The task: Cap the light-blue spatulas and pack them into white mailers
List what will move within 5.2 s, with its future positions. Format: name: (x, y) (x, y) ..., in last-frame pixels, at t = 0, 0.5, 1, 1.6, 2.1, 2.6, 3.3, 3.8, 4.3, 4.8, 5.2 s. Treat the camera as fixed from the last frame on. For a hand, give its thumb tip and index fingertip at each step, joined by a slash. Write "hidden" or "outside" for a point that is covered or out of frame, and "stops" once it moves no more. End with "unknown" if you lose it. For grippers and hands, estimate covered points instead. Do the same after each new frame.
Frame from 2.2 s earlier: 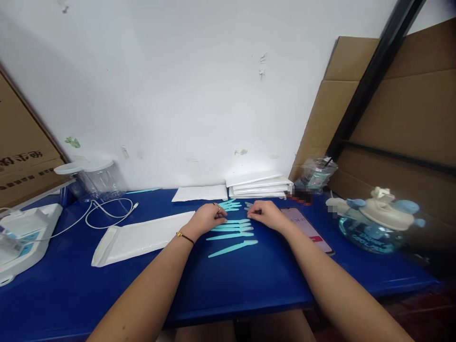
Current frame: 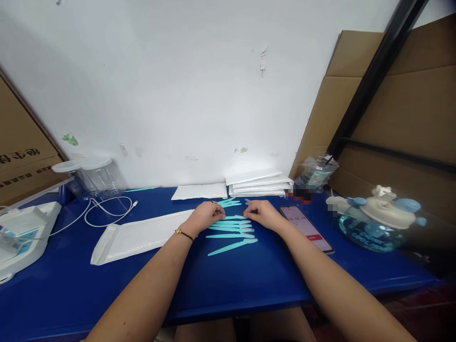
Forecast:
left hand: (224, 215)/(224, 215) (219, 211)/(219, 213) (220, 212)/(219, 214) (223, 212)/(223, 212) (222, 211)/(223, 210) (223, 213)/(226, 216) (214, 207)/(216, 209) (216, 208)/(219, 211) (215, 208)/(219, 211) (216, 208)/(220, 210) (219, 210)/(223, 213)
right hand: (248, 212)/(246, 214) (251, 207)/(249, 208) (249, 211)/(247, 214) (249, 208)/(246, 209) (253, 206)/(247, 207) (246, 211)/(243, 212) (257, 206)/(256, 207) (250, 208)/(244, 210) (249, 208)/(243, 210) (250, 209)/(244, 211) (244, 211)/(239, 214)

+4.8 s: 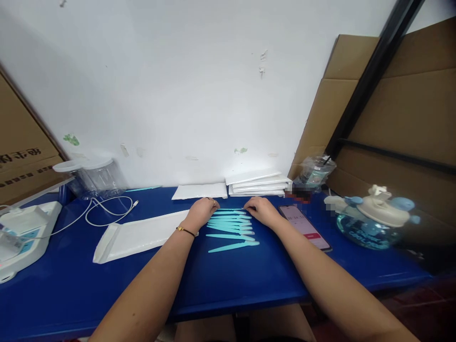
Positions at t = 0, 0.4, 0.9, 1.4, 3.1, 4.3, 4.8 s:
white padded mailer: (144, 236) (144, 236) (144, 236) (144, 236) hidden (242, 221) (237, 224)
bunch of light-blue spatulas: (232, 225) (232, 226) (234, 226) (238, 237) (304, 210) (301, 219) (297, 219)
left hand: (216, 208)/(219, 210) (219, 209)/(222, 212) (230, 241)/(231, 216) (234, 243)/(234, 236) unknown
right hand: (249, 208)/(243, 211) (244, 210)/(238, 213) (240, 244)/(233, 216) (244, 243)/(239, 235) (286, 206)/(285, 203) (282, 221)/(289, 225) (278, 224)/(283, 224)

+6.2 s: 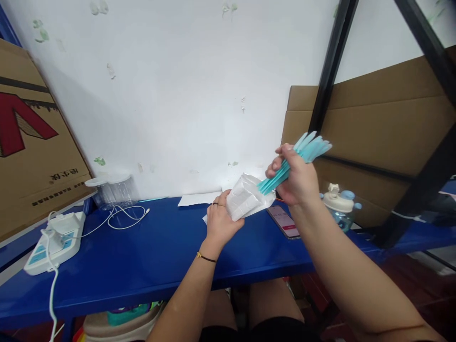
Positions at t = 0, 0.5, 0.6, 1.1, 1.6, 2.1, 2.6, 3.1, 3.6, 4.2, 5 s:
white padded mailer: (244, 199) (243, 200) (242, 202) (237, 204) (235, 202) (230, 207) (252, 216) (246, 179) stops
white padded mailer: (199, 199) (199, 199) (199, 199) (199, 199) (199, 199) (199, 199) (199, 199) (201, 195) (209, 198) (220, 207) (226, 200)
bunch of light-blue spatulas: (296, 161) (280, 166) (270, 169) (249, 178) (245, 180) hidden hidden hidden hidden hidden hidden
left hand: (240, 217)/(231, 192) (241, 218)/(230, 195) (243, 217)/(230, 194) (245, 215)/(227, 192) (245, 217)/(221, 190) (235, 218)/(231, 202) (239, 217)/(237, 203) (205, 204)/(205, 194) (205, 203)/(208, 201) (213, 220)/(218, 204) (210, 208)/(223, 196)
right hand: (288, 142)/(281, 153) (269, 150)/(263, 160) (258, 157)/(254, 165) (230, 181)/(234, 169) (231, 186)/(232, 166) (248, 194)/(234, 173) (252, 187)/(262, 187) (262, 171)/(266, 169) (230, 207)/(229, 191) (254, 196)/(249, 195) (241, 208)/(245, 210)

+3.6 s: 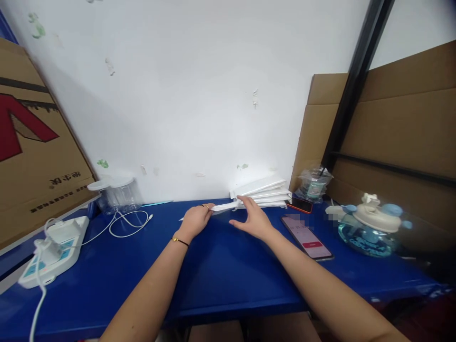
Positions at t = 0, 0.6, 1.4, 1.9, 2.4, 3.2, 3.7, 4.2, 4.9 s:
white padded mailer: (215, 209) (225, 219) (232, 211) (242, 208) (239, 200) (238, 207) (222, 202) (201, 214) (176, 228)
bunch of light-blue spatulas: hidden hidden hidden hidden (256, 222) (259, 220) (251, 218) (239, 234) (242, 246)
left hand: (211, 211)/(214, 208) (219, 232)/(225, 213) (217, 219)/(232, 204) (229, 213)/(238, 198) (225, 200)/(235, 186) (223, 210)/(232, 197) (208, 202)/(218, 188) unknown
right hand: (240, 218)/(239, 199) (268, 205)/(262, 205) (252, 218)/(257, 221) (258, 207)/(251, 208) (254, 206)/(250, 213) (256, 204)/(257, 218) (256, 205)/(255, 221) (249, 218)/(252, 228) (253, 230)/(253, 232)

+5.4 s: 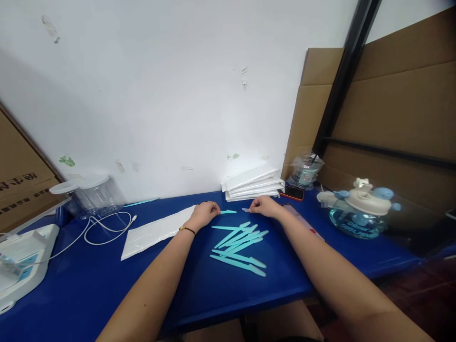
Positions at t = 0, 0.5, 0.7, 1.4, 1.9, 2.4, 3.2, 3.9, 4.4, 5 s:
bunch of light-blue spatulas: (239, 244) (240, 244) (241, 248) (241, 248) (241, 248) (241, 248) (241, 248) (241, 248) (241, 248) (225, 211)
left hand: (218, 212)/(219, 213) (232, 229)/(228, 228) (225, 218)/(223, 220) (227, 223)/(224, 224) (225, 218)/(221, 216) (230, 229)/(228, 229) (234, 227)/(230, 228) (220, 215)/(219, 218) (235, 225)/(232, 226) (220, 216)/(220, 209)
right hand: (248, 211)/(250, 212) (246, 225)/(248, 224) (248, 216)/(250, 215) (248, 220)/(246, 221) (251, 222)/(250, 217) (248, 225)/(248, 220) (249, 233)/(251, 231) (249, 213)/(251, 214) (255, 234)/(257, 231) (253, 224)/(252, 219)

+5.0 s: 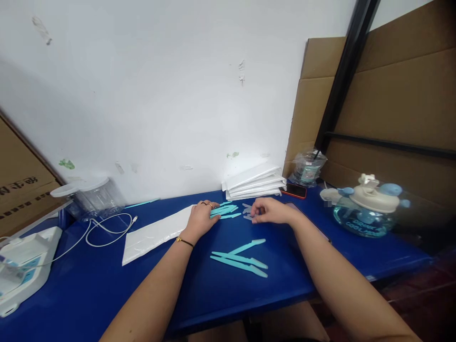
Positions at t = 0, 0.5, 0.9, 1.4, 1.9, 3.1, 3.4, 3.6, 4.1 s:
left hand: (220, 216)/(220, 209) (227, 222)/(227, 226) (236, 245)/(234, 238) (230, 234)/(229, 233) (220, 218)/(219, 218) (222, 216)/(221, 219) (223, 213)/(222, 216) stops
right hand: (254, 224)/(253, 218) (250, 222)/(252, 222) (254, 208)/(254, 209) (250, 221)/(249, 218) (251, 211)/(250, 213) (254, 200)/(251, 197) (253, 200)/(252, 200) stops

